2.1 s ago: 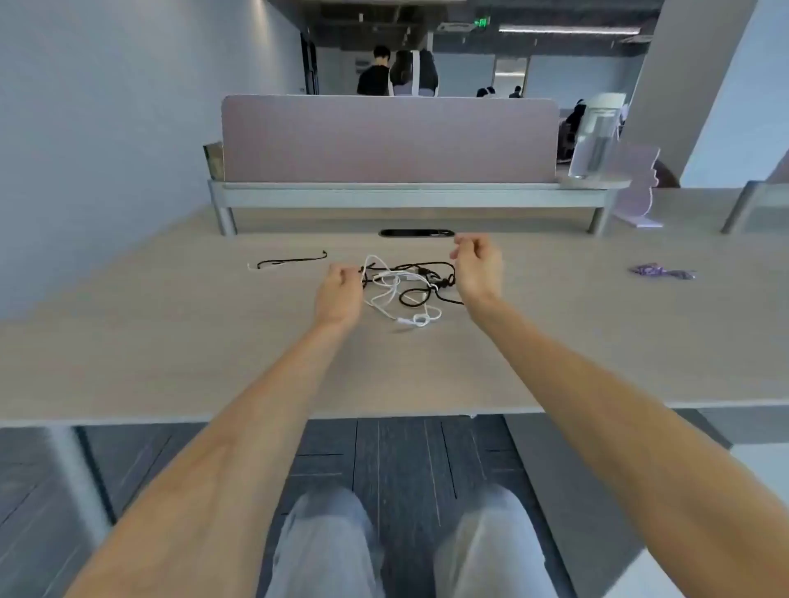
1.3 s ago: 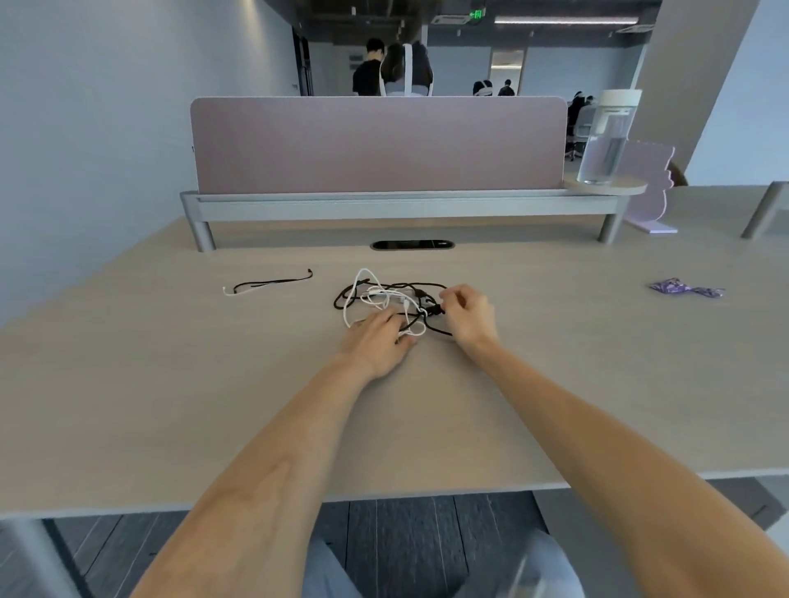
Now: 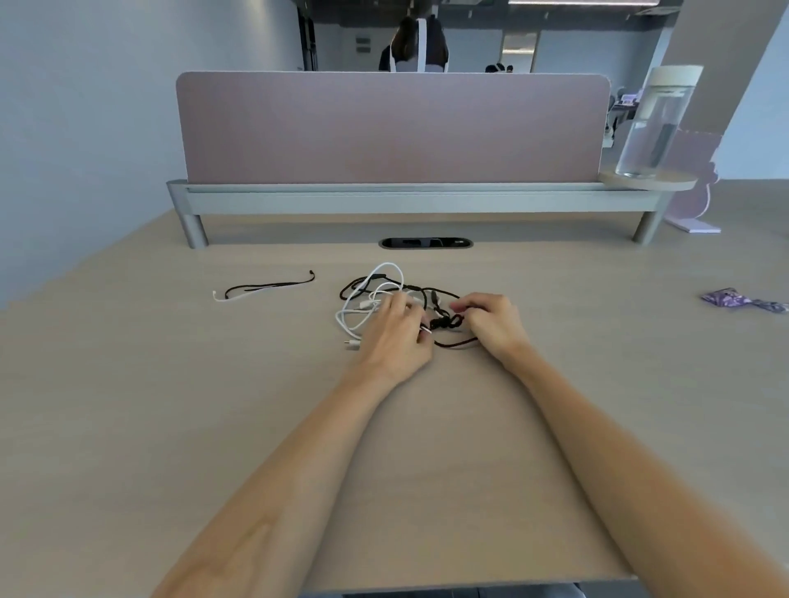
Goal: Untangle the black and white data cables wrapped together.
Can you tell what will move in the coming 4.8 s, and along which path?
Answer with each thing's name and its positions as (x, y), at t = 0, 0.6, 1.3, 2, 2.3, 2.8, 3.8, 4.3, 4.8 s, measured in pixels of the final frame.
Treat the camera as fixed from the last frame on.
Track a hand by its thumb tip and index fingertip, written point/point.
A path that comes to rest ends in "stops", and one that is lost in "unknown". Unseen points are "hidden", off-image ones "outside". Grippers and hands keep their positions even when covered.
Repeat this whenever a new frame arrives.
left hand: (422, 328)/(422, 320) (432, 329)/(439, 312) (424, 317)/(439, 315) (426, 317)/(425, 299) (430, 316)/(429, 293) (438, 304)/(441, 304) (425, 297)/(434, 304) (430, 299)/(441, 300) (438, 298)/(444, 302)
right hand: (471, 315)/(449, 308) (448, 330)/(446, 324) (436, 318)/(436, 320) (454, 312)/(454, 311) (455, 306)/(456, 309) (445, 311)/(446, 306) (452, 305)/(441, 304) (446, 306)/(442, 306) (445, 309)/(445, 310)

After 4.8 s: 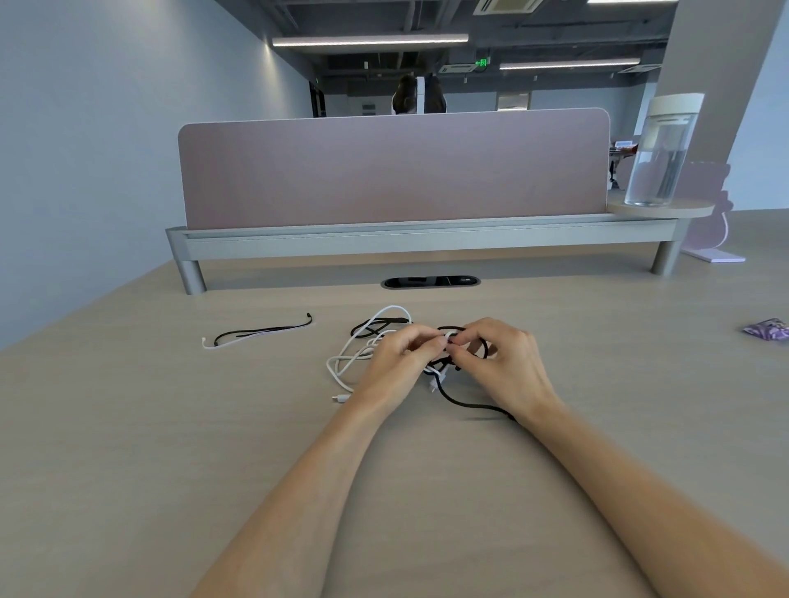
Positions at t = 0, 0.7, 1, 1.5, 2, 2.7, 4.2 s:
left hand: (444, 338)/(452, 342) (447, 333)/(447, 343) (443, 322)/(442, 340) (440, 329)/(433, 333) (434, 333)/(433, 339) (431, 324)/(430, 335) (429, 337)/(447, 334)
right hand: (453, 351)/(453, 351) (467, 334)/(461, 338) (474, 327)/(473, 334) (472, 328)/(468, 331) (489, 324)/(481, 326) (467, 325)/(466, 335) (492, 334)/(480, 318)

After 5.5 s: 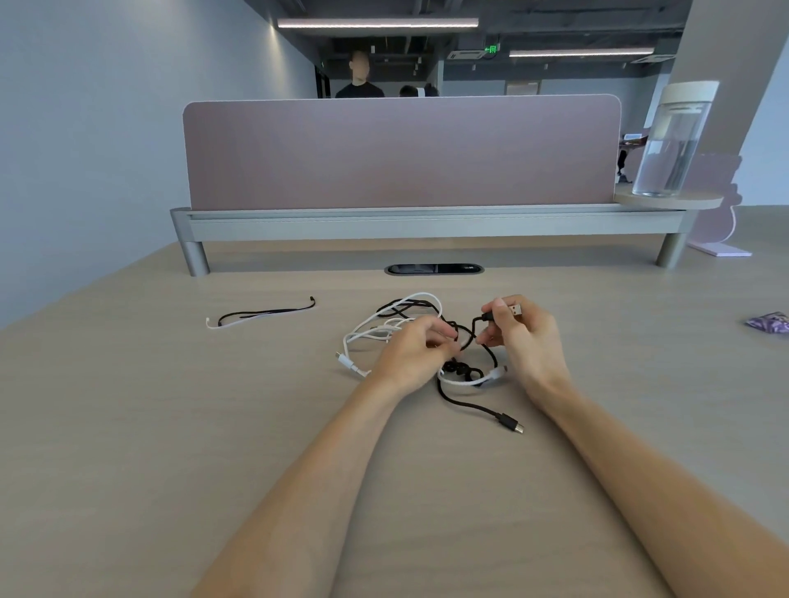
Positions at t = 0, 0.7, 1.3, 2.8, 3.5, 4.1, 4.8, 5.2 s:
black data cable: (460, 359) (449, 352) (452, 352) (447, 337) stops
left hand: (459, 343)/(458, 336) (433, 324)/(450, 320) (440, 325)/(452, 313) (432, 319)/(440, 307) (420, 317)/(432, 307) (416, 313)/(427, 303) (425, 325)/(438, 316) (437, 331)/(448, 322)
right hand: (499, 300)/(482, 314) (462, 327)/(454, 332) (462, 335)/(454, 334) (452, 343)/(455, 336) (458, 345)/(458, 335) (459, 342)/(463, 344) (461, 336)/(456, 336) (453, 351)/(454, 338)

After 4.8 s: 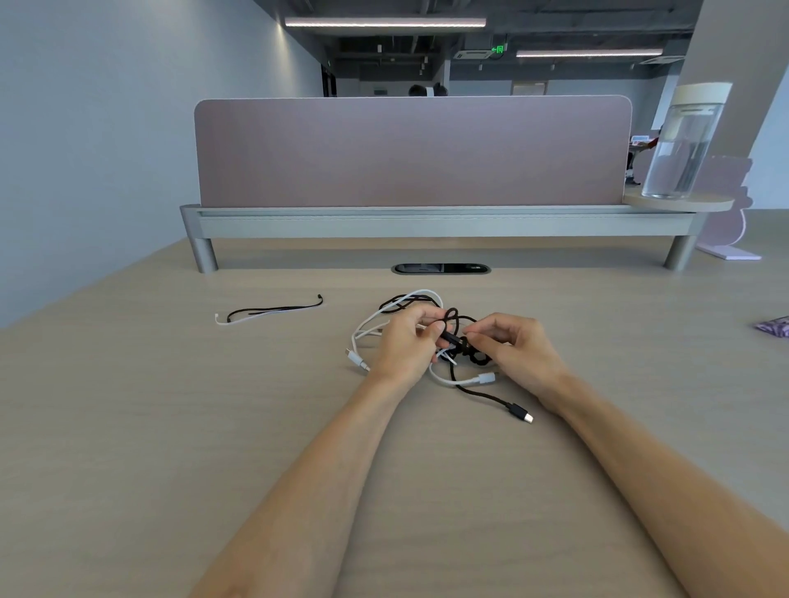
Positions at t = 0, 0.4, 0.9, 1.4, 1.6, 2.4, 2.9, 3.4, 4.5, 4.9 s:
black data cable: (457, 342) (457, 341) (456, 341) (462, 341) (461, 341) (451, 333) (461, 334) (463, 333) (475, 330) (457, 331)
white data cable: (380, 332) (381, 331) (383, 330) (385, 331) (385, 330) (384, 328) (384, 328) (397, 326) (380, 329) (358, 334)
left hand: (434, 324)/(446, 315) (445, 330)/(457, 322) (446, 321)/(457, 325) (457, 325)/(464, 323) (450, 341)/(462, 325) (423, 325)/(447, 321) (440, 340)/(443, 328) (410, 313)/(418, 309) (458, 333)/(450, 340) (423, 337)/(415, 341)
right hand: (469, 336)/(465, 335) (461, 350)/(463, 337) (460, 357)/(465, 343) (477, 334)/(475, 330) (486, 327)/(484, 324) (483, 329)/(471, 313) (483, 337)/(477, 334) (499, 332)/(502, 346) (498, 294)/(508, 314) (505, 309)/(491, 312)

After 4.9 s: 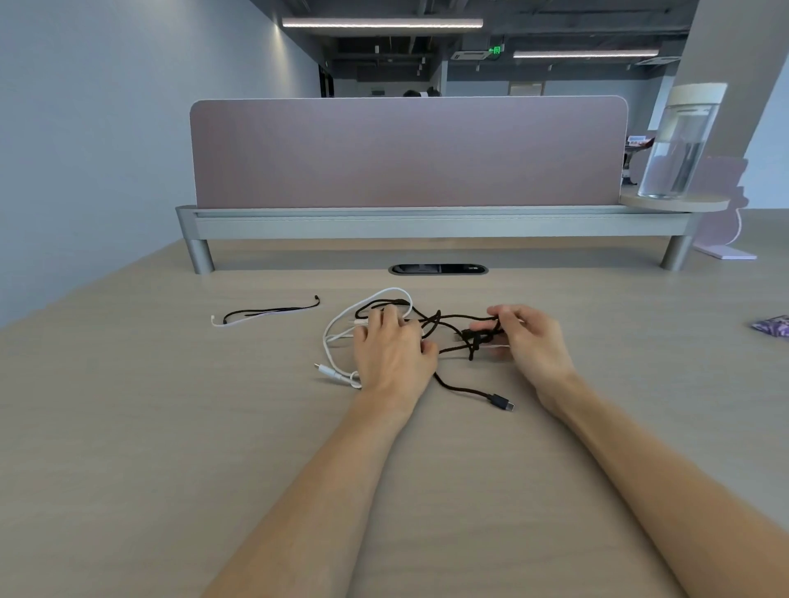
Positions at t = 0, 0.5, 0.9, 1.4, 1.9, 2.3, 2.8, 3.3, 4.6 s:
black data cable: (454, 332) (469, 334) (442, 329) (426, 333) (446, 338) (454, 340) (456, 336) (461, 340) (460, 345)
left hand: (420, 338)/(412, 342) (460, 320)/(449, 333) (428, 313)/(433, 317) (381, 304)/(393, 304) (436, 329)/(445, 309) (448, 333)/(450, 318) (446, 323)/(446, 313) (455, 327)/(461, 326) (448, 308)/(456, 320)
right hand: (502, 309)/(488, 312) (488, 310)/(480, 312) (507, 304)/(515, 302) (488, 330)/(480, 327) (447, 332)/(442, 308) (462, 322)/(455, 332) (468, 314)/(459, 324) (473, 326)/(487, 338) (463, 324)/(472, 340)

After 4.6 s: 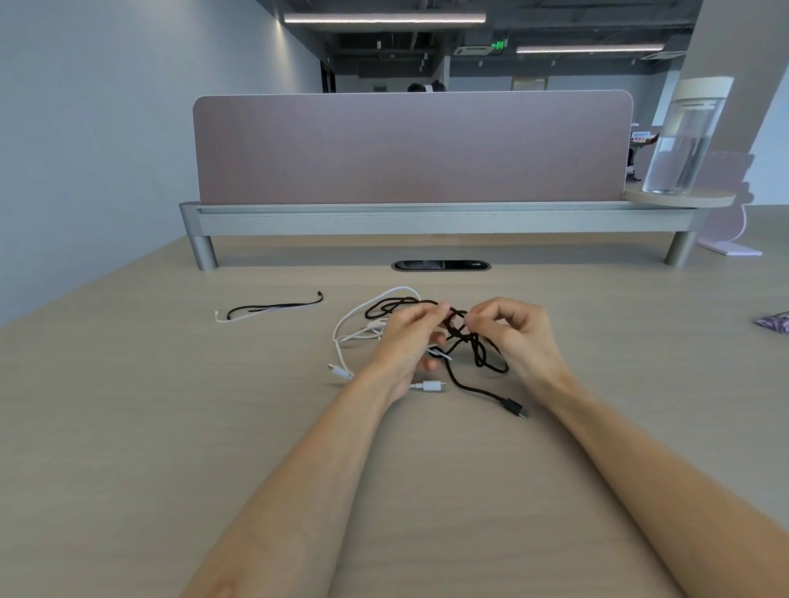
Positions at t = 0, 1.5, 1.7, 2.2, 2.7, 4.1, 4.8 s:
black data cable: (462, 340) (450, 337) (449, 337) (442, 329) stops
left hand: (450, 304)/(459, 316) (431, 294)/(436, 313) (443, 294)/(422, 308) (390, 297)/(401, 306) (385, 301)/(399, 309) (392, 305)/(399, 308) (391, 306)/(398, 306)
right hand: (466, 319)/(475, 335) (472, 310)/(474, 341) (470, 311)/(479, 341) (464, 314)/(473, 342) (463, 314)/(484, 328) (489, 322)/(508, 319) (446, 345)/(450, 335)

